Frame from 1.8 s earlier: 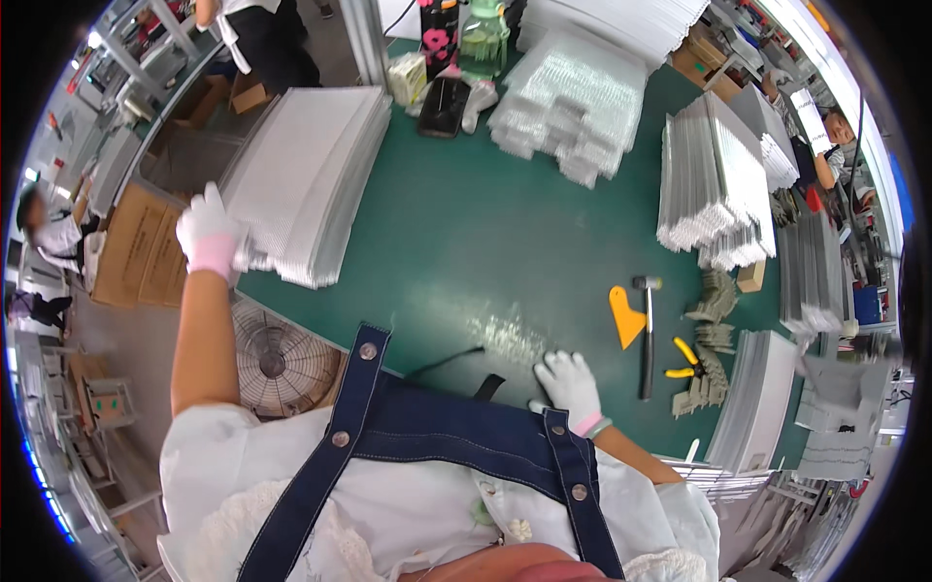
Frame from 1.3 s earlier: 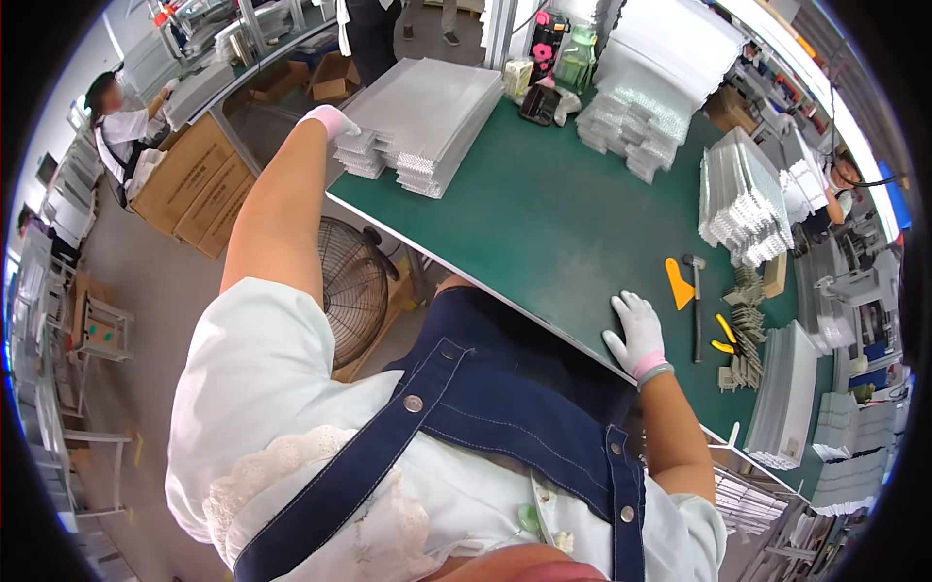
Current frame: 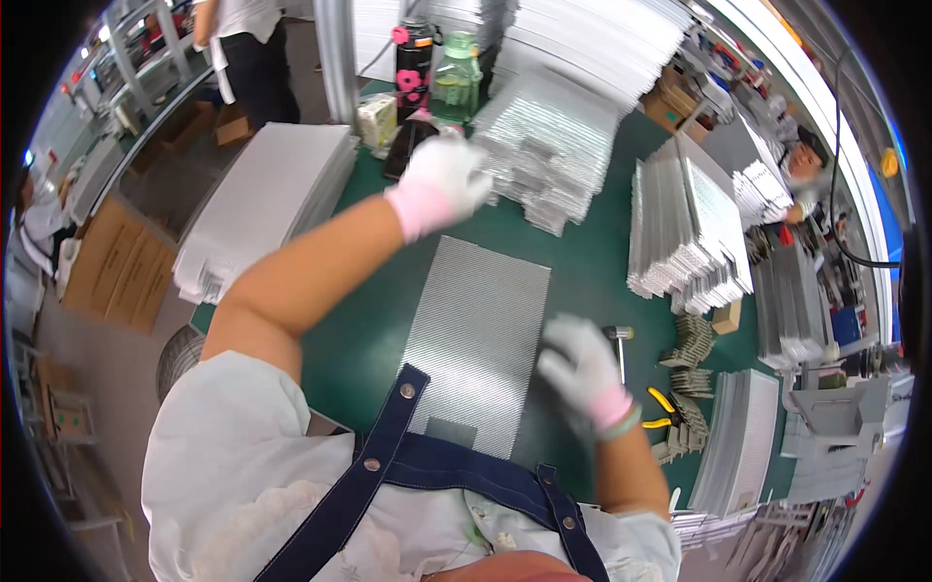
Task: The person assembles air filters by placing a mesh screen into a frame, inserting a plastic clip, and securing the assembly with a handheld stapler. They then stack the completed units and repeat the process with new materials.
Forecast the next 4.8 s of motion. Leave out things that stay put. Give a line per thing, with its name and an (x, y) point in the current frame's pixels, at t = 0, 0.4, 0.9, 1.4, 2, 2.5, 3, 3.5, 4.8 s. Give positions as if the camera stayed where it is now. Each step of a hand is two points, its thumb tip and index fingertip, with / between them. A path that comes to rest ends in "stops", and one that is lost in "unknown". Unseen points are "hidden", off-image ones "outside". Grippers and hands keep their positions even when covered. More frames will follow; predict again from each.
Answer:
coarse see-through metal mesh sheet: (550, 131) (558, 129) (556, 126) (563, 114) (587, 111) (569, 108) (556, 116) (561, 113) (682, 105)
left hand: (485, 185)/(476, 172) (529, 114)/(512, 115) (521, 113)/(500, 116) (516, 101)/(504, 105) (524, 91)/(521, 70) (502, 90)/(499, 64) (496, 78)/(497, 72) (510, 78)/(513, 74) (546, 155)/(547, 145)
right hand: (546, 362)/(553, 329) (592, 150)/(615, 153) (601, 147)/(626, 143) (602, 138)/(637, 128) (616, 152)/(645, 138) (613, 150)/(633, 151) (604, 138)/(631, 138) (601, 143)/(610, 140) (718, 123)/(701, 104)

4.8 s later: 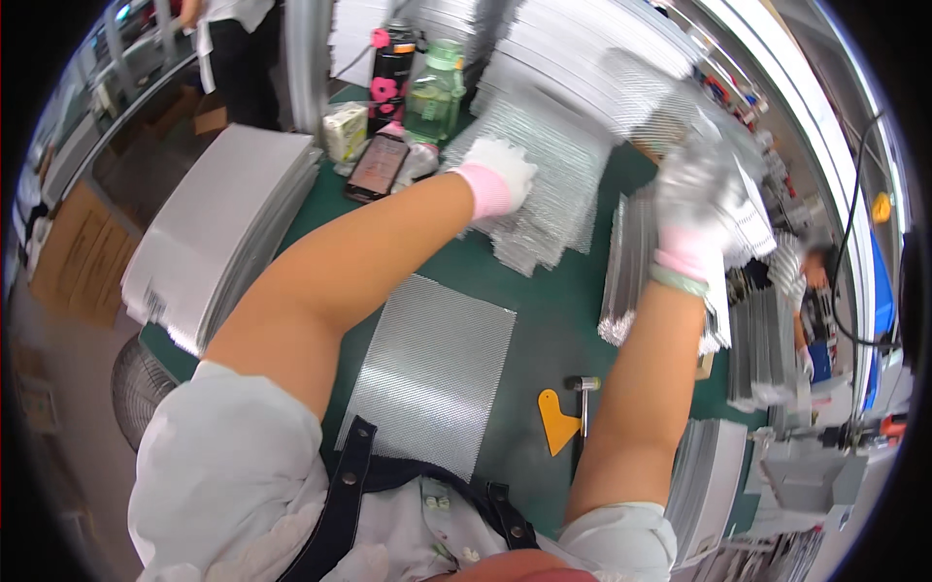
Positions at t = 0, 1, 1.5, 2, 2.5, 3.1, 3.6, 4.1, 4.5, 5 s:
coarse see-through metal mesh sheet: (684, 145) (495, 493) (455, 435) (430, 397) (423, 398) (426, 397) stops
shiny notched metal mesh sheet: (701, 262) (701, 262) (701, 262) (701, 262) (701, 262) (701, 262) (701, 262) (701, 262) (701, 262) (708, 239)
left hand: (525, 186)/(526, 174) (398, 500)/(400, 452) (386, 441)/(365, 389) (381, 408)/(358, 373) (369, 401)/(353, 366) (369, 400)/(353, 365) (368, 400)/(352, 367) (390, 414)/(387, 369) (367, 444)/(381, 374) (366, 448)/(375, 375)
right hand: (722, 171)/(705, 147) (522, 558)/(499, 534) (487, 496)/(512, 467) (463, 460)/(496, 440) (456, 463)/(493, 441) (457, 462)/(492, 443) (454, 461)/(492, 443) (450, 466)/(469, 432) (611, 331)/(618, 331) (692, 245)/(704, 259)

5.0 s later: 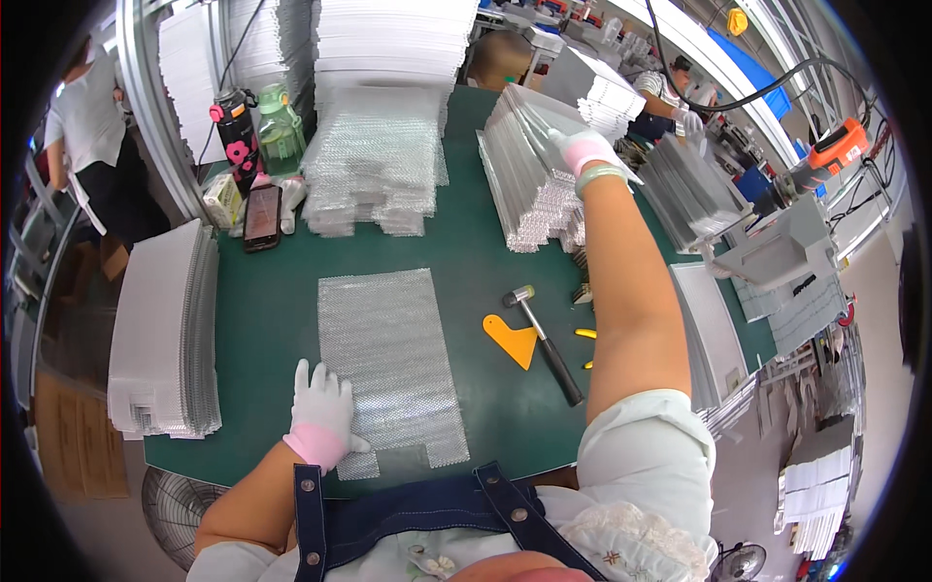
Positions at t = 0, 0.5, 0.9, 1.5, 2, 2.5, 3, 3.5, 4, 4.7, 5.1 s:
shiny notched metal mesh sheet: (561, 124) (524, 121) (579, 99) (530, 107) (605, 106) (462, 451) (396, 386) (385, 365) (394, 375) (386, 378) (395, 377)
left hand: (365, 448)/(339, 383) (363, 445)/(338, 380) (367, 443)/(345, 385) (364, 442)/(338, 383) (364, 440)/(342, 387) (394, 440)/(424, 389) (352, 411)/(304, 388) (352, 400)/(327, 402) (356, 399)/(326, 403) (380, 444)/(364, 435) (390, 476)/(373, 460)
right hand: (548, 136)/(569, 142) (550, 158)/(563, 150) (599, 118)/(625, 127) (581, 136)/(586, 128) (672, 119)/(661, 100) (431, 500)/(404, 493) (446, 418)/(478, 374) (437, 404)/(466, 365) (435, 404)/(468, 369) (435, 446)/(444, 433) (428, 476)/(434, 445)

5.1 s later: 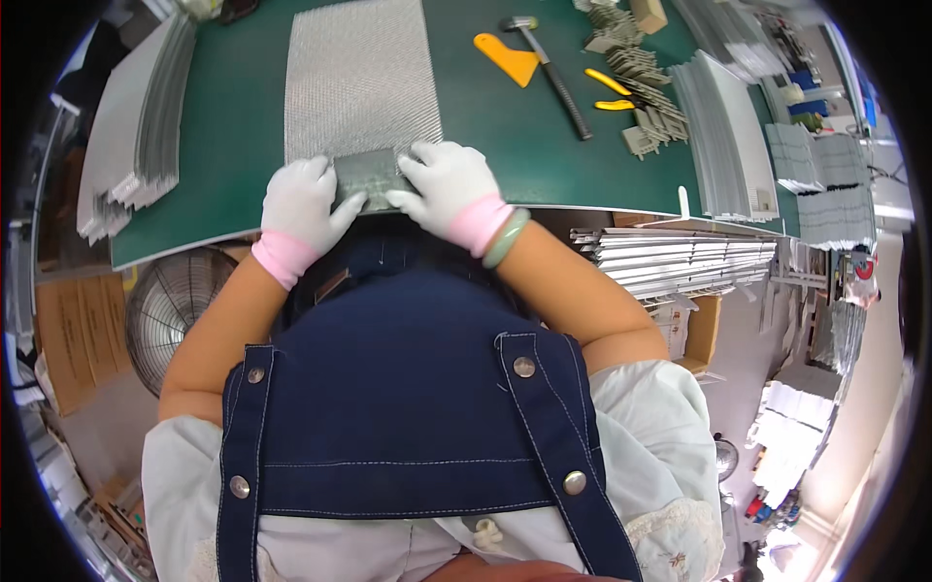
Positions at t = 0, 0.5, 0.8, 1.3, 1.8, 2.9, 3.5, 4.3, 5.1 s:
shiny notched metal mesh sheet: (361, 80) (379, 120) (377, 122) (369, 130) (372, 127) (379, 130) (405, 118) (411, 136) (428, 96)
gray-green plastic latch clip: hidden hidden (592, 209) (381, 241) (380, 239) (377, 229) (395, 212) (407, 231) (451, 187)
left hand: (350, 200)/(332, 183) (360, 247)/(343, 252) (341, 197)/(355, 211) (350, 207)/(355, 212) (349, 209)/(355, 215) (364, 222)/(376, 228) (409, 174)/(427, 131) (421, 185)/(436, 151) (438, 207)/(463, 136)
right hand: (394, 197)/(406, 162) (618, 151)/(636, 160) (594, 221)/(612, 205) (414, 228)/(407, 224) (415, 226)/(409, 222) (445, 203)/(434, 207) (412, 208)/(398, 227) (427, 218)/(414, 234) (602, 290)/(593, 303)

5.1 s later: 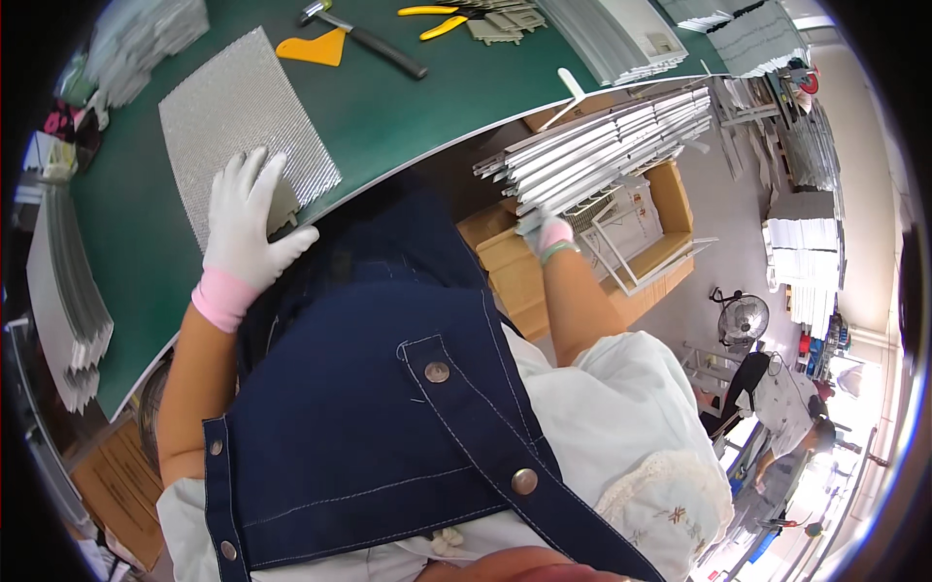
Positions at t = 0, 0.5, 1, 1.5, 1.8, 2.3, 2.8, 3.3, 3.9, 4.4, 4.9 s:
shiny notched metal mesh sheet: (245, 138) (231, 175) (231, 175) (231, 175) (231, 175) (231, 175) (231, 175) (231, 175) (239, 199) (240, 206) (247, 205)
gray-green plastic latch clip: (281, 212) (226, 318) (226, 318) (226, 318) (226, 318) (226, 318) (226, 318) (226, 318) (235, 301) (241, 306) (245, 308)
bendable aluminum frame strip: (597, 182) (509, 181) (268, 208) (308, 299) (325, 301) (329, 311) (325, 316) (320, 298) (320, 292) stops
left hand: (299, 229)/(279, 156) (428, 280)/(435, 187) (141, 254)/(161, 192) (188, 247)/(165, 240) (200, 280)/(193, 294) (233, 308)/(250, 309) (242, 322)/(252, 322) (240, 313)/(248, 310) (236, 290)/(243, 268) (240, 293)/(242, 268) (246, 290)/(247, 268)
right hand: (540, 205)/(540, 222) (438, 221)/(411, 232) (558, 123)/(549, 116) (345, 170)/(337, 112) (340, 172)/(345, 144) (353, 202)/(355, 181) (357, 225)/(365, 226) (351, 196)/(351, 205) (350, 199)/(347, 198) (351, 203)/(359, 207) (349, 199)/(346, 193)

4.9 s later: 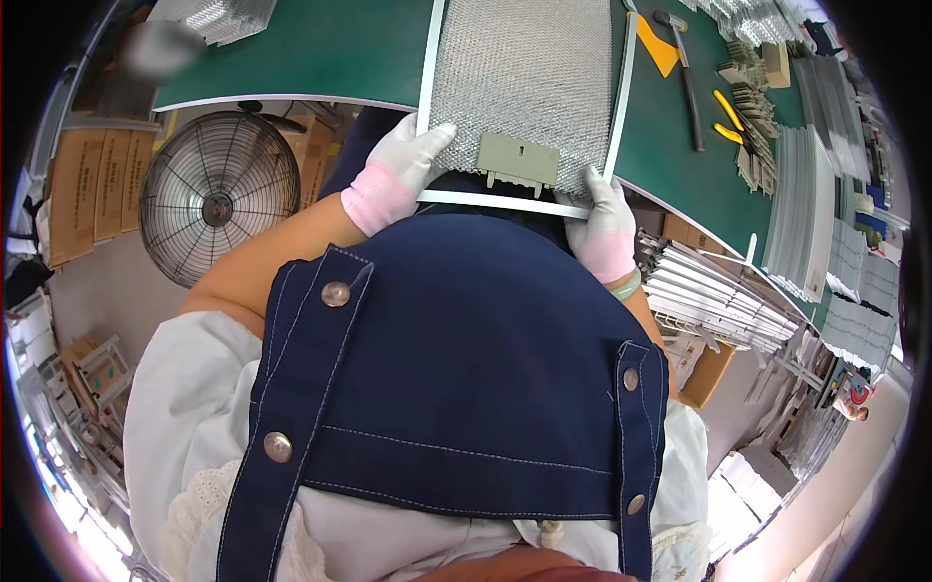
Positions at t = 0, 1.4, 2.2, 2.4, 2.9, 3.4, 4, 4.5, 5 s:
shiny notched metal mesh sheet: (524, 80) (502, 96) (520, 84) (495, 81) (535, 12) outside outside (628, 31) (555, 166)
gray-green plastic latch clip: (518, 160) (483, 174) (490, 185) (472, 205) (454, 201) (459, 198) (537, 214) (769, 264) (763, 311)
bendable aluminum frame strip: (504, 202) (487, 189) (488, 217) (472, 238) (474, 225) (489, 215) (556, 228) (689, 268) (712, 284)
left hand: (449, 130)/(458, 116) (439, 129)/(455, 127) (439, 143)/(453, 142) (429, 50)/(432, 57) outside unknown
right hand: (596, 171)/(591, 162) (569, 167)/(562, 160) (602, 166)/(581, 156) (582, 172)/(567, 161) (611, 178)/(607, 135) (627, 177)/(626, 129) (690, 188)/(679, 134) (748, 192)/(722, 144) (716, 173)/(689, 137)

